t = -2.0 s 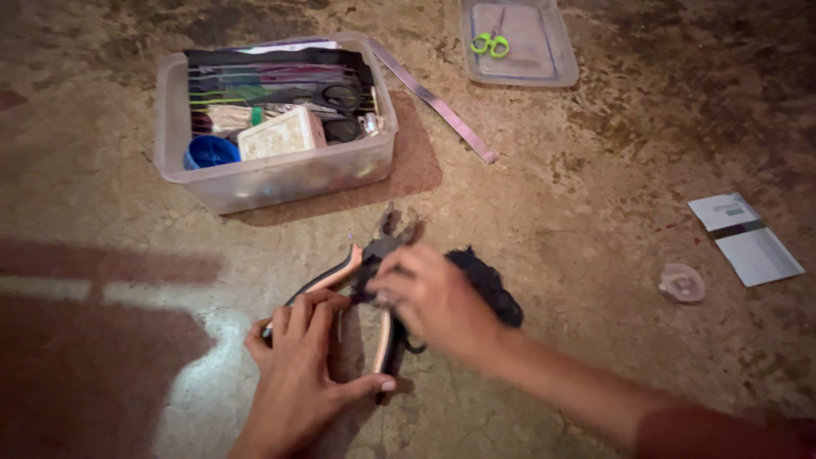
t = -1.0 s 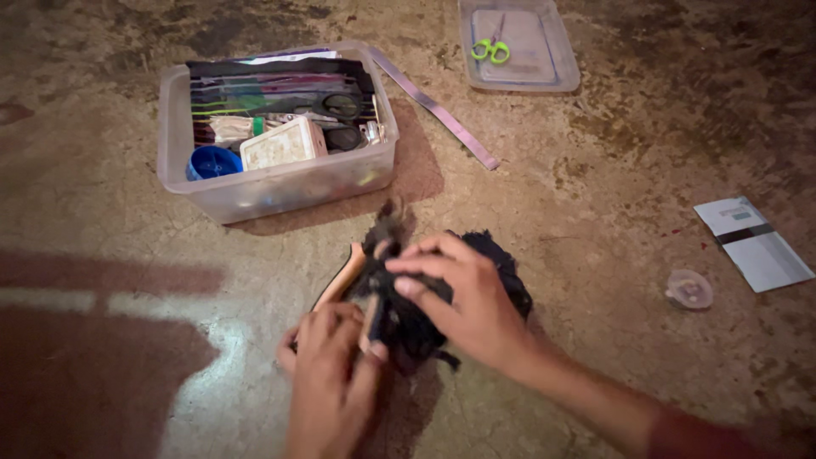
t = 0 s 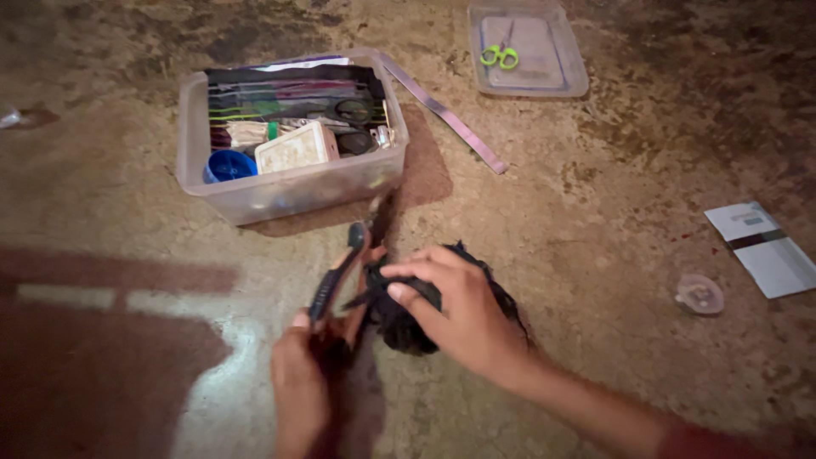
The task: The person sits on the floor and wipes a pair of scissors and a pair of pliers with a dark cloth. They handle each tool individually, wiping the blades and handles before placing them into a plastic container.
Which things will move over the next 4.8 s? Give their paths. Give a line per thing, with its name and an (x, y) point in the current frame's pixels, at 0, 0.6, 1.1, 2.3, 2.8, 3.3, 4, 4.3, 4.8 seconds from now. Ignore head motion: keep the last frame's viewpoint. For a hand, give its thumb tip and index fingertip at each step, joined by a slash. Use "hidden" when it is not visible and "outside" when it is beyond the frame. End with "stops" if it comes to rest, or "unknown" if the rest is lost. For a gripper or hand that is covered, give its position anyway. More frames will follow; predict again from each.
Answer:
pliers with orange and black handles: (351, 265) (343, 266) (357, 262) (338, 264) (349, 265) (359, 300) (381, 299) (373, 298) (388, 291)
dark frayed cloth: (427, 303) (460, 278) (461, 297) (444, 298) (453, 295) (440, 298) (425, 303) (422, 304) (467, 288)
left hand: (297, 319)/(331, 326) (287, 317)/(324, 331) (328, 311)/(335, 312) (293, 318)/(308, 324) (301, 310)/(327, 318) (312, 321)/(313, 335) (393, 310)/(362, 258) (379, 310)/(350, 253) (388, 311)/(365, 253)
right hand: (389, 290)/(382, 272) (369, 297)/(347, 285) (364, 358)/(342, 343) (315, 358)/(288, 345) (349, 343)/(323, 330) (435, 263)/(427, 245) (398, 255)/(383, 244) (405, 293)/(387, 278) (432, 313)/(415, 297)

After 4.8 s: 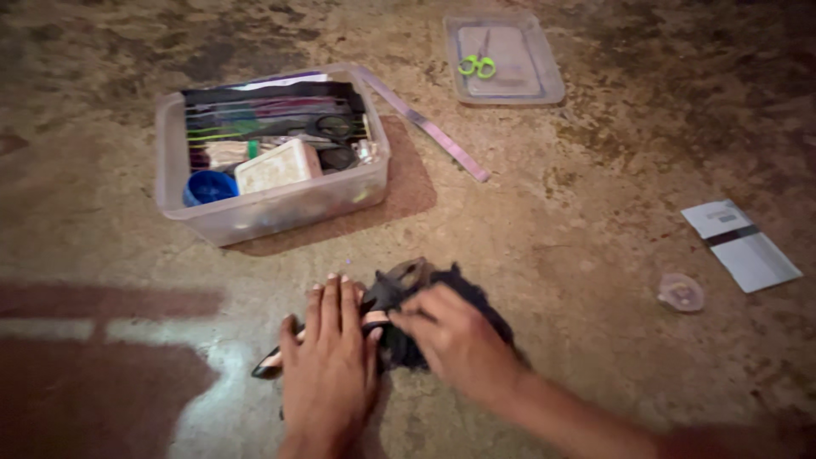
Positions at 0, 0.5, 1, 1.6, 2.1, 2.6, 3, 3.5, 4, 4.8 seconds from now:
pliers with orange and black handles: (372, 314) (372, 320) (377, 305) (333, 320) (340, 342) (336, 335) (336, 333) (338, 337) (338, 334) (344, 334)
dark frayed cloth: (449, 306) (427, 329) (456, 305) (491, 308) (471, 311) (465, 308) (468, 320) (467, 326) (464, 307) (487, 326)
left hand: (373, 334)/(347, 277) (376, 336)/(346, 278) (368, 333)/(359, 276) (334, 309)/(323, 296) (358, 352)/(328, 304) (355, 341)/(321, 303) (353, 340)/(320, 296) (354, 345)/(316, 306) (355, 343)/(320, 299) (363, 347)/(330, 306)
right hand: (417, 333)/(398, 319) (400, 289)/(386, 276) (409, 365)/(403, 319) (502, 223)/(492, 215) (362, 331)/(350, 315) (368, 332)/(351, 322) (364, 331)/(349, 319) (362, 338)/(345, 322) (369, 285)/(357, 272) (394, 350)/(377, 299)

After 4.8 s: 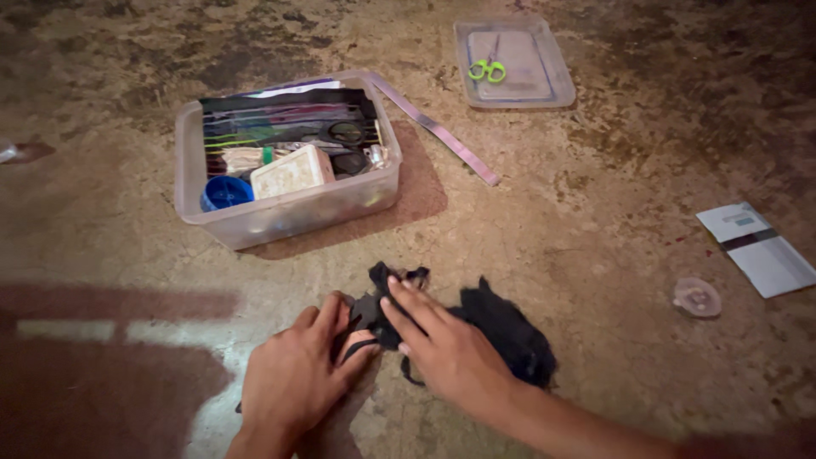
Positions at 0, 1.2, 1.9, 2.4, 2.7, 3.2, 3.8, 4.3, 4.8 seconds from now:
pliers with orange and black handles: (357, 334) (344, 291) (333, 288) (330, 290) (327, 287) (324, 285) (330, 283) (336, 280) (317, 280)
dark frayed cloth: (497, 329) (481, 328) (491, 324) (486, 340) (454, 328) (456, 335) (465, 327) (440, 322) (460, 330)
left hand: (375, 347)/(343, 307) (339, 295)/(314, 306) (335, 292)/(310, 304) (340, 318)/(318, 294) (325, 314)/(316, 293) (329, 315)/(311, 303) (335, 312)/(313, 294) (313, 319)/(317, 293) (324, 294)/(301, 275)
right hand: (406, 351)/(389, 301) (410, 355)/(363, 314) (400, 330)/(374, 303) (374, 274)/(365, 252) (388, 245)/(376, 233) (361, 256)/(351, 244) (366, 254)/(355, 241) (364, 234)/(364, 226) (414, 267)/(390, 237)

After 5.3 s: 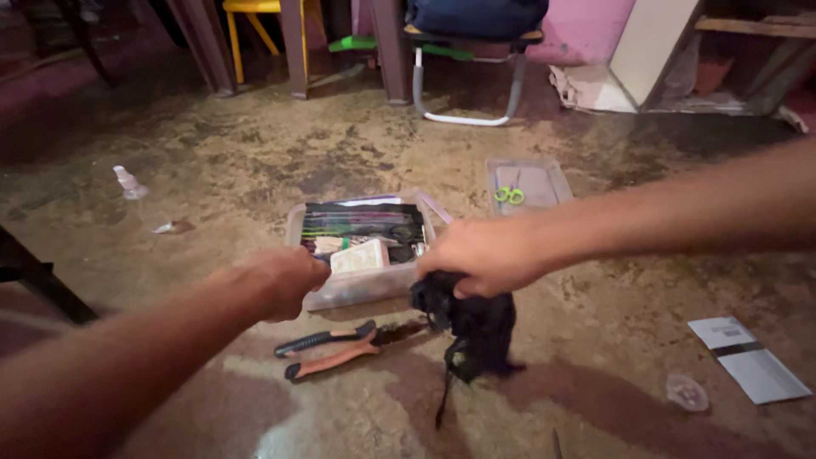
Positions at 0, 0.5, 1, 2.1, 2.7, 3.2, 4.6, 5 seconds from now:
pliers with orange and black handles: (357, 342) (352, 320) (368, 328) (395, 323) (372, 309) (366, 306) (390, 291) (387, 304)
dark frayed cloth: (474, 325) (447, 339) (443, 329) (463, 342) (420, 286) (406, 273) (448, 338) (448, 338)
left hand: (290, 300)/(315, 290) (349, 341)/(351, 299) (354, 341)/(358, 314) (387, 335)/(390, 307) (398, 334)/(400, 286) (377, 312)/(385, 280) (386, 306)/(392, 275) (394, 292)/(393, 272)
right hand: (461, 295)/(421, 280) (426, 301)/(395, 287) (406, 296)/(388, 278) (420, 335)/(440, 343) (398, 274)/(396, 259) (391, 218)/(389, 241) (404, 314)/(413, 314) (407, 334)/(413, 330)

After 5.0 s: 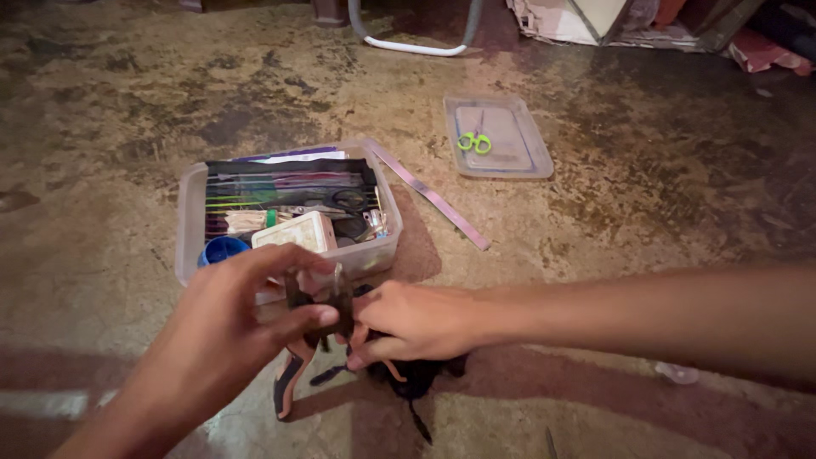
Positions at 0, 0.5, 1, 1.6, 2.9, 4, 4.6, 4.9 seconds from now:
pliers with orange and black handles: (321, 331) (330, 352) (343, 350) (350, 349) (346, 348) (326, 347) (364, 334) (348, 337)
dark frayed cloth: (414, 370) (406, 344) (403, 357) (405, 347) (400, 346) (372, 339) (440, 307) (428, 341)
left hand: (330, 318)/(327, 283) (331, 339)/(339, 308) (337, 355)/(344, 307) (337, 359)/(353, 313) (339, 353)/(342, 307) (347, 340)/(337, 282) (367, 322)/(355, 274) (345, 329)/(354, 279)
right hand: (355, 369)/(363, 355) (449, 353)/(429, 312) (326, 285)/(317, 301) (347, 325)/(338, 328) (389, 345)/(367, 312) (343, 329)/(310, 324) (429, 280)/(383, 271) (409, 325)/(380, 310)

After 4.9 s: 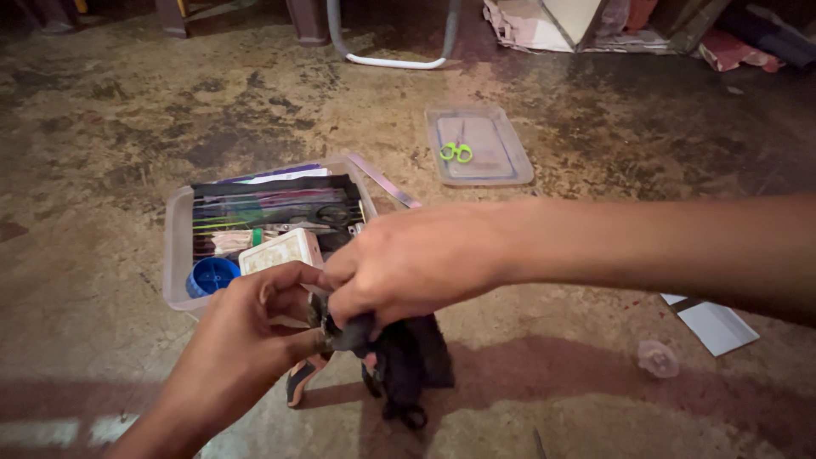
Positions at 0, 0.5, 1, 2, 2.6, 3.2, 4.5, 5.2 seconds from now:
pliers with orange and black handles: (329, 351) (317, 366) (261, 371) (270, 373) (279, 361) (287, 363) (280, 370) (297, 347)
dark frayed cloth: (402, 351) (376, 264) (342, 405) (331, 395) (371, 398) (356, 396) (362, 382) (366, 341)
left hand: (326, 342)/(333, 293) (325, 336)/(321, 309) (243, 320)/(239, 315) (231, 333)/(239, 299) (231, 335)/(247, 298) (301, 331)/(304, 291) (274, 339)/(292, 317) (267, 371)/(277, 357)
right hand: (385, 336)/(356, 323) (358, 212)/(351, 201) (319, 371)/(267, 331) (355, 411)/(291, 346) (398, 389)/(355, 356) (339, 368)/(337, 335) (330, 370)/(331, 343) (334, 313)/(316, 284)

